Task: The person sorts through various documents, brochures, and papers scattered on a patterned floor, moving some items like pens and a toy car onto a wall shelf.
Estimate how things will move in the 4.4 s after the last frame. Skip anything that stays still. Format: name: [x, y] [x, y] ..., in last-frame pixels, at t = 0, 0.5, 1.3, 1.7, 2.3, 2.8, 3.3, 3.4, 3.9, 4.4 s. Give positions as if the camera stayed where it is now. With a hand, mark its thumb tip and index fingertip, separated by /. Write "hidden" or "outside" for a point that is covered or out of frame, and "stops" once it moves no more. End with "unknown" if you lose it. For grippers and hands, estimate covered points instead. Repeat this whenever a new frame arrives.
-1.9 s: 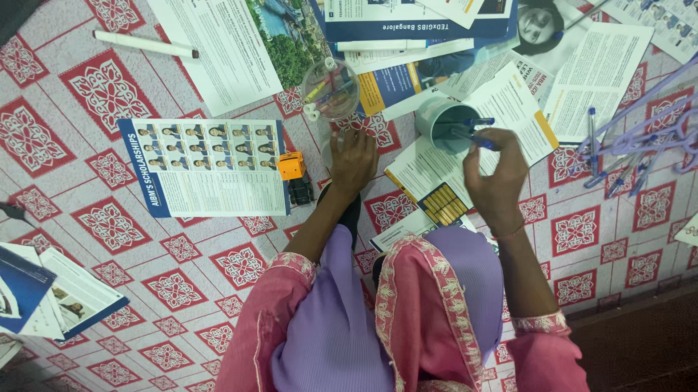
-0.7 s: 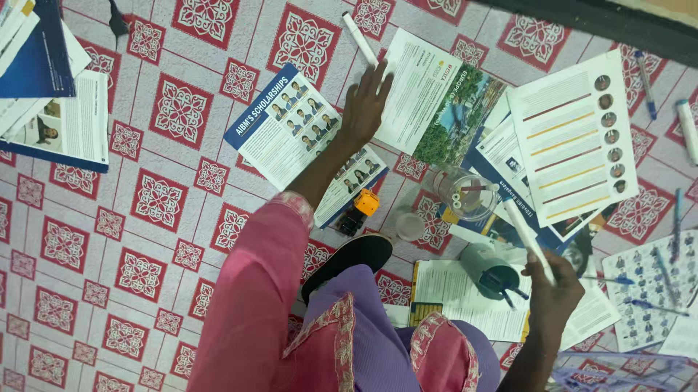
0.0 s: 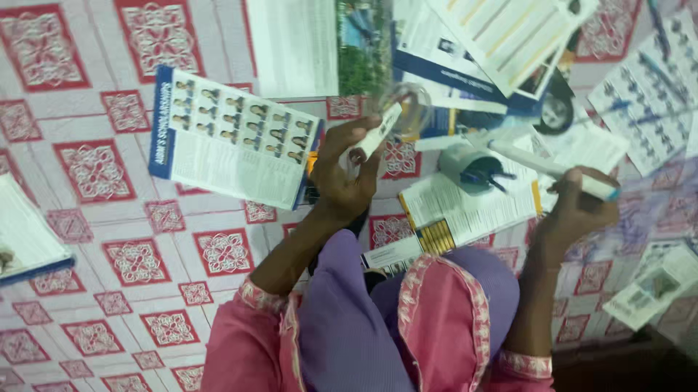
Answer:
teal pen holder cup: [471, 169] [471, 169] [471, 169] [476, 160] outside outside [611, 129] [599, 132] [612, 118] [610, 120]
white marker with brown end: [374, 136] [432, 149] [484, 160] [493, 156] outside outside [619, 116] [608, 119] [609, 108] [605, 116]
white marker with blue end: [551, 169] [515, 188] [497, 186] [500, 175] outside outside [658, 141] [646, 144] [657, 121] [653, 127]
blue ballpoint pen: [602, 110] [602, 110] [602, 110] [602, 110] [602, 110] [602, 110] [602, 110] [602, 110] outside hidden
left hand: [379, 146]/[361, 129] [492, 186]/[508, 174] [464, 209]/[470, 145] [473, 188]/[480, 142] outside [678, 195]/outside [604, 163]/[622, 101] [601, 165]/[609, 107] [611, 144]/[622, 88] [606, 146]/[622, 94]
right hand: [575, 167]/[580, 171] [517, 191]/[531, 189] [496, 210]/[525, 196] [507, 251]/[521, 242] [538, 327]/[540, 316] [541, 296]/[542, 289] [581, 160]/[578, 159] [576, 122]/[571, 133] outside [676, 142]/[663, 142]

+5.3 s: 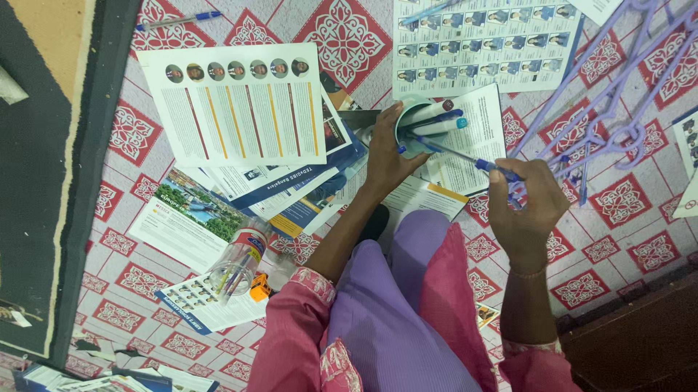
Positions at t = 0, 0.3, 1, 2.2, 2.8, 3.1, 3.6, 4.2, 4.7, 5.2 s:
clear plastic pencil jar: [239, 261] [239, 261] [239, 261] [239, 261] [246, 265] [253, 245] [373, 172] [363, 166] stops
white marker with brown end: [430, 112] [431, 113] [434, 111] [434, 111] [434, 111] [434, 111] [434, 111] [434, 111] [434, 111] [420, 94]
white marker with blue end: [441, 126] [439, 128] [444, 120] [444, 120] [444, 120] [444, 120] [444, 120] [444, 120] [444, 120] [435, 104]
blue ballpoint pen: [464, 158] [445, 153] hidden hidden hidden hidden hidden hidden hidden hidden
blue and pink patterned pencil: hidden hidden [375, 8] [217, 339] hidden hidden hidden hidden hidden hidden
blue and purple patterned pencil: [431, 11] [431, 11] [437, 31] [246, 283] hidden hidden hidden hidden hidden hidden
blue ballpoint pen: [498, 186] [498, 186] [498, 186] [498, 186] [498, 186] [498, 186] [498, 186] [486, 181] [449, 147] [429, 116]
left hand: [430, 154]/[402, 106] [430, 157]/[402, 106] [375, 22]/outside [237, 308]/[225, 314] [278, 272]/[222, 269] [276, 249]/[229, 245] [386, 191]/[355, 155] [377, 216]/[373, 205] [387, 226]/[403, 199] [384, 224]/[401, 200]
right hand: [497, 172]/[503, 169] [459, 156]/[464, 151] [459, 39]/[451, 27] [244, 281]/[243, 276] [263, 275]/[247, 266] [279, 265]/[264, 251] [472, 207]/[469, 199] [495, 206]/[502, 198] [432, 178]/[448, 155] [392, 139]/[441, 104]

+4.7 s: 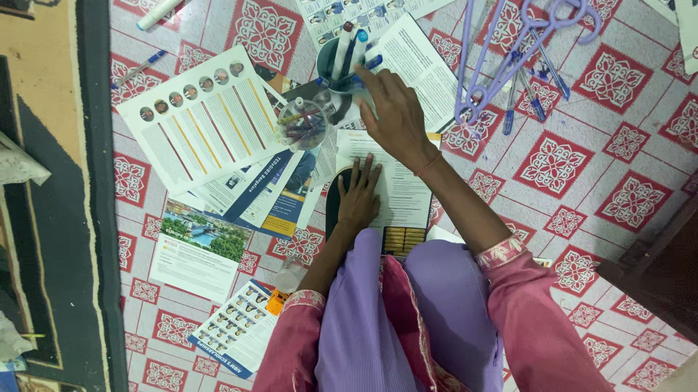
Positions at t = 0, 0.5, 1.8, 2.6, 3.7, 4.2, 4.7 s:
teal pen holder cup: [341, 66] [340, 69] [450, 158] [450, 159] [447, 160] [446, 158] [427, 153]
white marker with brown end: [342, 49] [340, 50] [459, 143] [460, 145] [457, 146] [453, 144] hidden
white marker with blue end: [357, 51] [356, 53] [467, 151] [466, 154] [465, 153] [462, 152] [401, 134]
blue ballpoint pen: [510, 106] [510, 106] [523, 188] hidden hidden hidden hidden
blue ballpoint pen: [531, 95] [531, 95] [531, 95] [531, 123] hidden hidden hidden
blue ballpoint pen: [552, 71] [552, 71] [552, 71] [552, 71] [521, 127] [475, 178] hidden
left hand: [376, 199]/[379, 164] [372, 198]/[377, 166] [451, 181]/[451, 132] [452, 182]/[450, 132] [449, 183]/[447, 131] [448, 184]/[446, 132] [415, 168]/[389, 136]
right hand: [363, 104]/[360, 70] [334, 102]/[365, 54] [513, 202]/[524, 196] [537, 139]/[543, 135] [528, 146]/[535, 139] [497, 189]/[502, 181] [475, 185]/[478, 171]

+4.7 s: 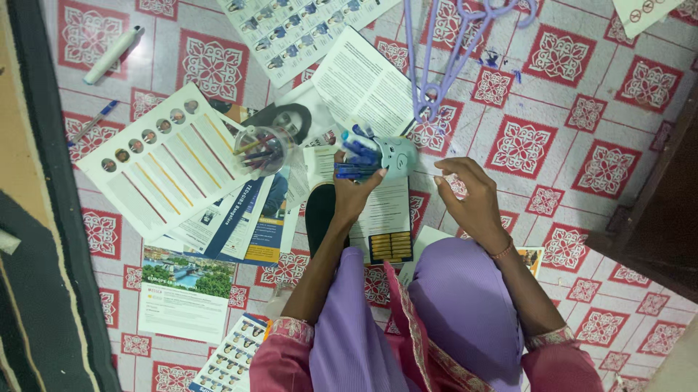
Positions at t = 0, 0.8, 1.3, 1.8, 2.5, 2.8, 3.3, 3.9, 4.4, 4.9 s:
teal pen holder cup: [389, 158] [298, 218] [194, 238] [146, 187] [142, 161] [150, 162] [164, 171] [105, 226] outside hidden
white marker with blue end: [361, 144] [279, 224] [181, 254] [135, 182] [131, 158] [136, 154] [149, 160] [80, 205] outside hidden
white marker with blue end and dark tip: [113, 54] [113, 54] [113, 54] [113, 54] [113, 54] [129, 58] [124, 129] [139, 229] outside hidden
blue ballpoint pen: [93, 123] [93, 123] [93, 123] [103, 140] hidden hidden hidden hidden hidden hidden
left hand: [381, 174]/[351, 147] [317, 235]/[290, 223] [209, 244]/[193, 247] [158, 175]/[130, 190] [155, 149]/[125, 170] [168, 151]/[128, 169] [183, 161]/[139, 173] [150, 229]/[62, 228] outside unknown
right hand: [437, 181]/[436, 166] [351, 216]/[340, 186] [173, 237]/[160, 219] [128, 119]/[117, 111] [117, 151]/[94, 137] [149, 51]/[131, 38] [126, 117]/[113, 100] [133, 245]/[91, 229] outside unknown

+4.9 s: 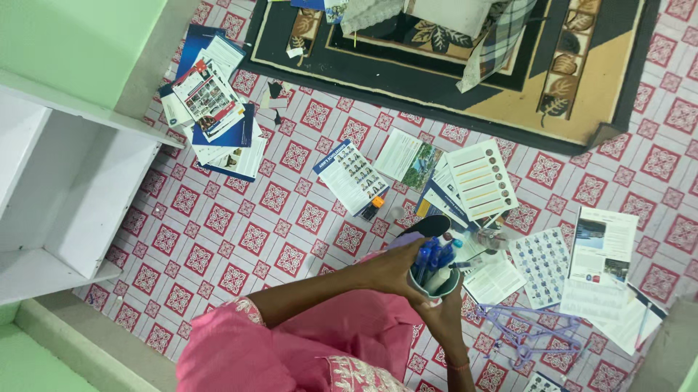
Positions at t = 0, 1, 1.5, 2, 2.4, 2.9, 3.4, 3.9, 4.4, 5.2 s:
teal pen holder cup: [436, 272] [77, 374] outside outside outside outside outside outside outside outside
white marker with blue end: [449, 252] [74, 328] outside outside outside outside outside outside outside hidden
white marker with blue end and dark tip: [440, 278] [99, 348] outside outside outside outside outside outside outside hidden
left hand: [425, 310]/[436, 242] [90, 342]/[113, 307] outside outside outside outside outside outside outside outside
right hand: [410, 294]/[440, 263] outside/[77, 335] outside outside outside outside outside outside outside outside

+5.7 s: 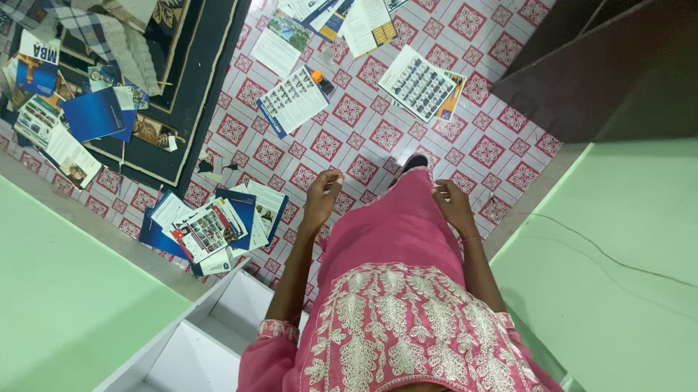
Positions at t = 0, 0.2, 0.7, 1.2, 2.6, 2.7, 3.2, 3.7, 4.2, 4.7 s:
left hand: [342, 179]/[339, 172] [370, 146]/[369, 140] outside outside outside outside outside outside outside outside
right hand: [433, 190]/[436, 183] [451, 160]/[455, 155] outside outside outside outside outside outside outside outside

